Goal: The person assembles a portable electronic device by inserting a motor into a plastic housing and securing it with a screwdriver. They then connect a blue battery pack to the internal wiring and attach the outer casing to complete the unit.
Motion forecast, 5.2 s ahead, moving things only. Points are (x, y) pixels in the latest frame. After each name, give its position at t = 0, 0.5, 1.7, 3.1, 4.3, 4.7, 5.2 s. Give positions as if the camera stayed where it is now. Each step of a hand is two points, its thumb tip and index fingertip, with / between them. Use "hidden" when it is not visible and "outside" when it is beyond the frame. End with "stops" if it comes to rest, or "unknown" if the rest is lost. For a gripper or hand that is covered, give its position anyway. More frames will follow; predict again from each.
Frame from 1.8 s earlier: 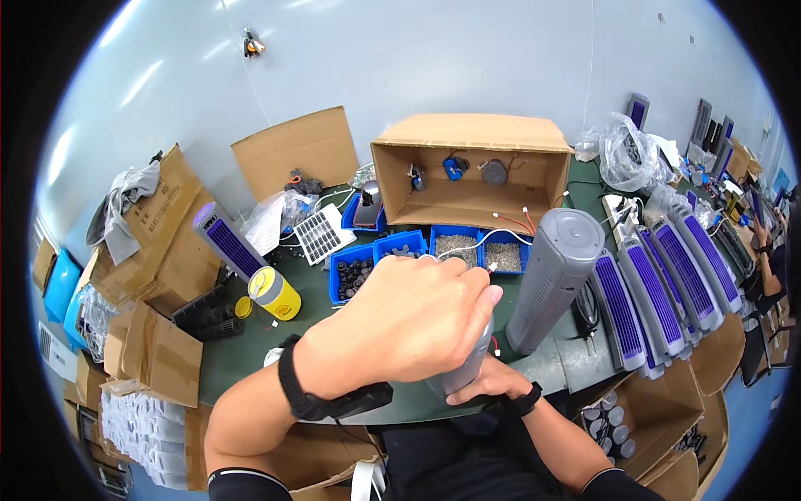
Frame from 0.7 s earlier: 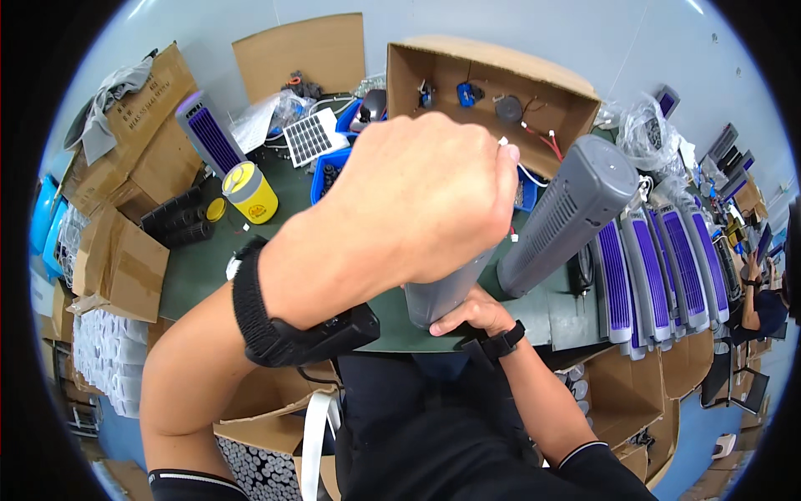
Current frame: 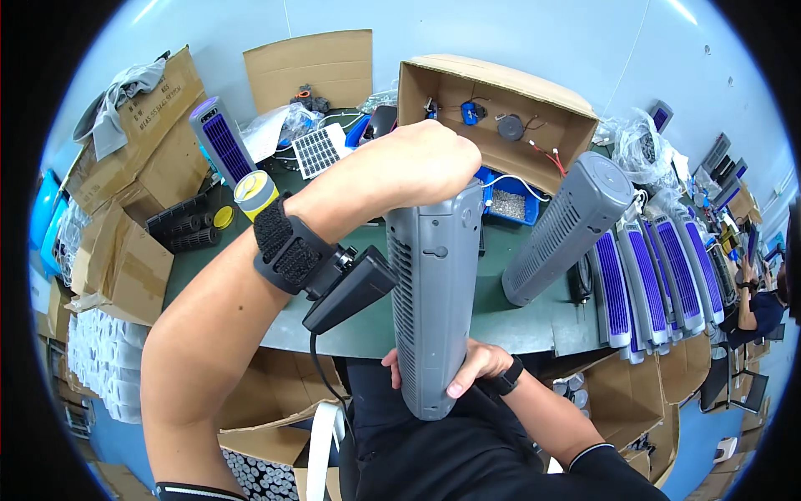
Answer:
gray tower fan housing: (436, 298) (453, 271) (433, 231) (482, 217) stops
gray end cap with blue battery and wires: (438, 200) (478, 221) (434, 156) (375, 112) (453, 141) (430, 143) (448, 155)
left hand: (450, 178)/(438, 176) (495, 168)/(472, 165) (468, 147)/(443, 139) (371, 28)/(427, 91) (473, 66)/(478, 108) (440, 83)/(443, 125) (467, 124)/(451, 132)
right hand: (455, 396)/(392, 359) (389, 320)/(482, 251) (388, 286)/(459, 232) (492, 240)/(507, 209) (481, 174)/(470, 191) (472, 202)/(472, 200) (470, 223)/(476, 221)

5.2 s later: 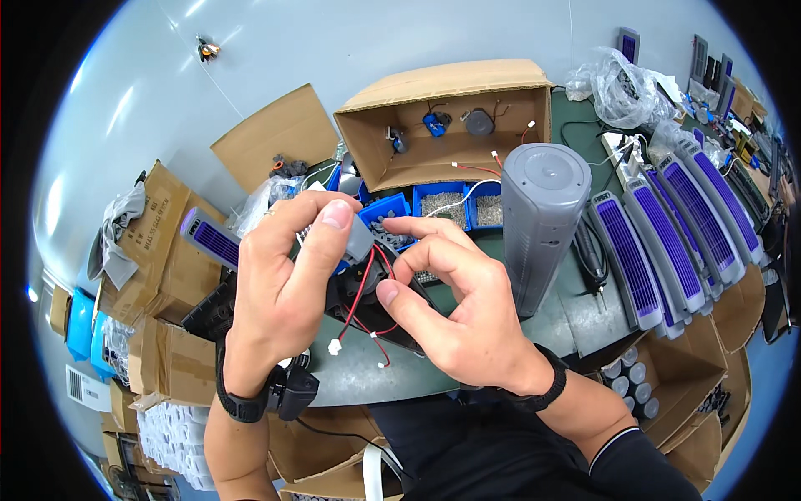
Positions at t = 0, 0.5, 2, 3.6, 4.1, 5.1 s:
gray tower fan housing: (365, 303) (391, 317) (394, 361) (447, 378) (418, 383) (431, 379)
gray tower fan housing: (539, 228) (539, 228) (539, 228) (539, 228) (539, 228) (476, 346)
gray end cap with blue battery and wires: (343, 240) (358, 259) (354, 289) (424, 293) (394, 304) (420, 296)
left hand: (339, 210)/(348, 209) (382, 246)/(365, 215) (352, 234)/(387, 245) (395, 297)/(386, 273) (419, 338)/(378, 299) (438, 318)/(396, 290)
right hand: (389, 295)/(397, 288) (396, 295)/(403, 287) (424, 442)/(444, 338) (476, 435)/(423, 416) (511, 306)/(588, 250) (478, 358)/(515, 310)

